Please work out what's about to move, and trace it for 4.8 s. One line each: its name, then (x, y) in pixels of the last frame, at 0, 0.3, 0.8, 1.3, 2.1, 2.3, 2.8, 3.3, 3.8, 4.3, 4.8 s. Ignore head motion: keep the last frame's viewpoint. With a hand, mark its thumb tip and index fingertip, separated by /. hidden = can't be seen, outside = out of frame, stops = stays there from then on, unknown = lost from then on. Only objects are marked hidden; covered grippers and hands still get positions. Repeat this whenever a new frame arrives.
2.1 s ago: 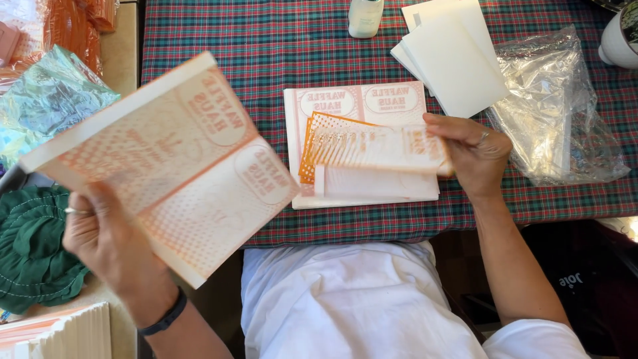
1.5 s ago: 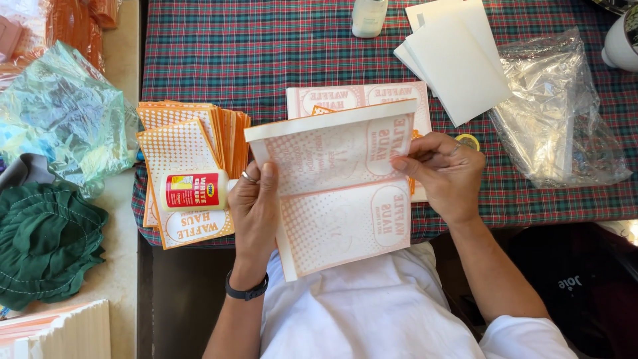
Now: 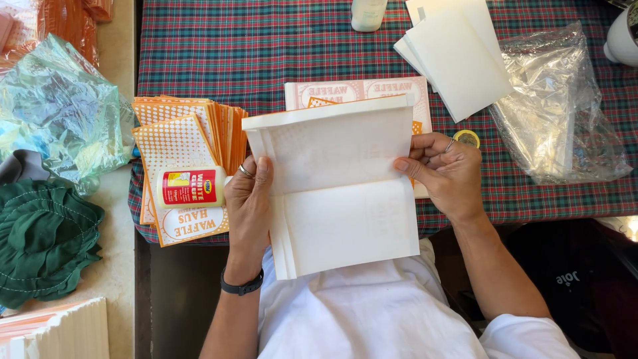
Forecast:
white glue bottle with red cap: (192, 187) (192, 187) (192, 187) (192, 187) (192, 187) (192, 187) (192, 187) (192, 187) (192, 187) (170, 206) (113, 232)
bunch of folded orange Waffle Haus wrappers: (334, 185) (268, 175) (283, 175) (343, 187) (356, 144) (356, 141) (357, 147) (357, 147) (357, 147) (356, 152) (351, 149)
creased plain white paper sheet: (341, 186) (404, 149) (443, 69) stops
left hand: (258, 163)/(272, 166) (208, 154)/(224, 157) (207, 157)/(216, 177) (272, 157)/(288, 164) (291, 127)/(315, 124) (313, 124)/(328, 98) (346, 145)/(333, 104) (368, 160)/(325, 101) (324, 169)/(311, 133) (200, 220)/(203, 168) (192, 214)/(189, 167)
right hand: (399, 162)/(404, 147) (442, 110)/(454, 105) (508, 96)/(483, 84) (399, 157)/(408, 145) (424, 139)/(403, 141) (404, 138)/(383, 123) (355, 167)/(361, 119) (355, 181)/(369, 122) (378, 158)/(365, 105) (373, 156)/(372, 113) (376, 137)/(370, 123)

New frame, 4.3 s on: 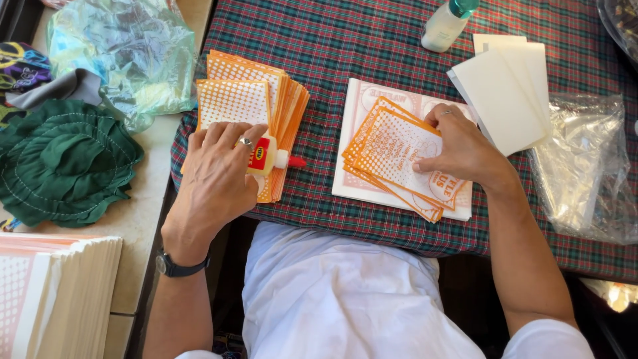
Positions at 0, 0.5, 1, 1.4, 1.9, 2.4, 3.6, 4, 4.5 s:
white glue bottle with red cap: (255, 155) (221, 159) (195, 146) (230, 122) (238, 112) (236, 112) (214, 138) (182, 139) (121, 143)
bunch of folded orange Waffle Haus wrappers: (404, 158) (407, 152) (394, 135) (400, 149) (401, 146) (400, 140) (401, 177) (403, 179) (289, 110)
left hand: (243, 183)/(262, 133) (244, 173)/(257, 127) (230, 161)/(208, 111) (245, 151)/(229, 106) (248, 138)/(230, 99) (242, 143)/(219, 99) (217, 166)/(217, 116) (183, 164)/(177, 112) (135, 174)/(104, 114)
right hand: (418, 166)/(427, 126) (432, 147)/(428, 133) (424, 132)/(426, 112) (423, 145)/(428, 128) (423, 141)/(428, 126) (423, 144)/(429, 119) (402, 178)/(418, 144) (398, 179)/(415, 138) (306, 118)/(325, 74)

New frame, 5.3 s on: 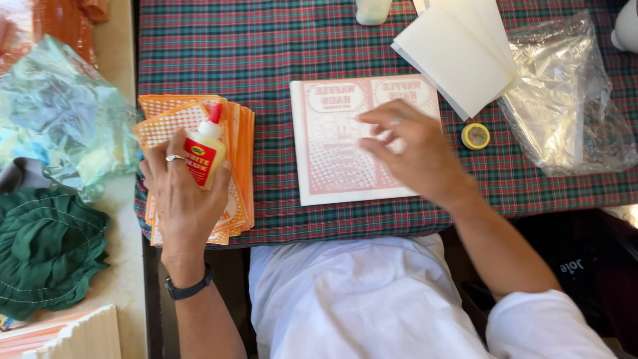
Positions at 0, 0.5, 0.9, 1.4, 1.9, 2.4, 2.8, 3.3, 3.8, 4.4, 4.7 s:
unfolded Waffle Haus sheets with pale pink print: (367, 139) (367, 139) (367, 139) (367, 139) (367, 139) (367, 139) (369, 134) (368, 128) (378, 134) stops
left hand: (224, 168)/(183, 133) (328, 205)/(305, 143) (329, 197)/(312, 151) (330, 194)/(323, 180) (329, 194)/(322, 180) (329, 196)/(313, 173) (330, 201)/(302, 157) (332, 202)/(298, 149) (346, 158)/(305, 109) (335, 208)/(316, 159) (332, 198)/(325, 183)
right hand: (360, 144)/(357, 121) (428, 199)/(437, 157) (431, 192)/(442, 160) (431, 193)/(440, 162) (435, 185)/(442, 165) (434, 185)/(450, 146) (344, 121)/(348, 55) (416, 151)/(424, 96) (427, 156)/(442, 117) (440, 201)/(451, 165) (439, 192)/(448, 171)

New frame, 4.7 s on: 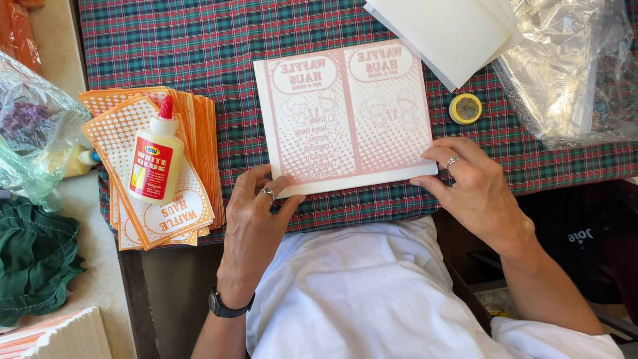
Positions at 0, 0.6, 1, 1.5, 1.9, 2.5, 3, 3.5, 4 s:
left hand: (299, 194)/(290, 179) (297, 194)/(288, 178) (292, 188)/(286, 175) (307, 198)/(288, 180) (299, 193)/(287, 179) (295, 186)/(286, 177) (302, 200)/(287, 170) (297, 191)/(286, 172) (279, 167)/(273, 164)
right hand: (416, 180)/(424, 157) (415, 181)/(424, 158) (417, 183)/(426, 155) (378, 168)/(382, 170) (377, 171)/(383, 172) (378, 169)/(379, 167) (366, 185)/(375, 166) (369, 181)/(374, 168) (372, 164)/(374, 163)

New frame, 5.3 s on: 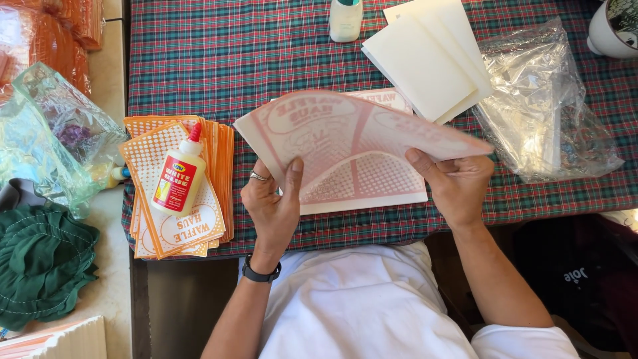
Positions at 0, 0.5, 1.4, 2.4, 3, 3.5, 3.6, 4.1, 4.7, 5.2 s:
unfolded Waffle Haus sheets with pale pink print: (359, 130) (365, 124) (359, 123) (352, 138) stops
left hand: (298, 160)/(295, 152) (307, 156)/(295, 155) (285, 151)/(277, 133) (328, 189)/(332, 191) (330, 196)/(334, 197) (301, 206)/(295, 203) (297, 204)/(292, 201) (291, 193)/(293, 199) (299, 197)/(293, 202) (298, 194)/(292, 202)
right hand: (419, 155)/(423, 147) (406, 149)/(415, 136) (405, 152)/(416, 139) (404, 157)/(404, 155) (355, 190)/(355, 196) (355, 192)/(359, 199) (355, 191)/(358, 200) (353, 193)/(360, 201) (355, 189)/(356, 192) (356, 190)/(353, 187)

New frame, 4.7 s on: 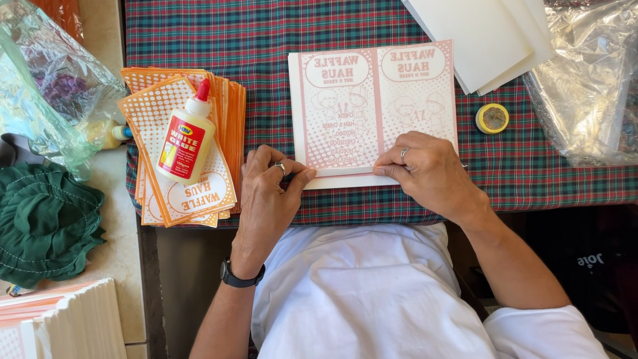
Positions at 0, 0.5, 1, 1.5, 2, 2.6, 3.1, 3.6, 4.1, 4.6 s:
small yellow tape roll: (491, 119) (491, 119) (491, 119) (491, 119) (491, 119) (491, 119) (491, 119) (491, 119) (491, 119) (464, 143)
left hand: (314, 168)/(307, 174) (312, 165)/(305, 173) (312, 166)/(305, 172) (324, 177)/(329, 175) (353, 201)/(356, 168) (376, 212)/(372, 166) (372, 219)/(380, 166) stops
right hand: (377, 163)/(378, 166) (377, 163)/(374, 160) (378, 162)/(374, 159) (381, 164)/(375, 161) (382, 163)/(381, 161) (401, 163)/(399, 160) (419, 167)/(426, 163) (426, 165)/(435, 157) (451, 159)/(454, 149) (448, 155)/(462, 140)

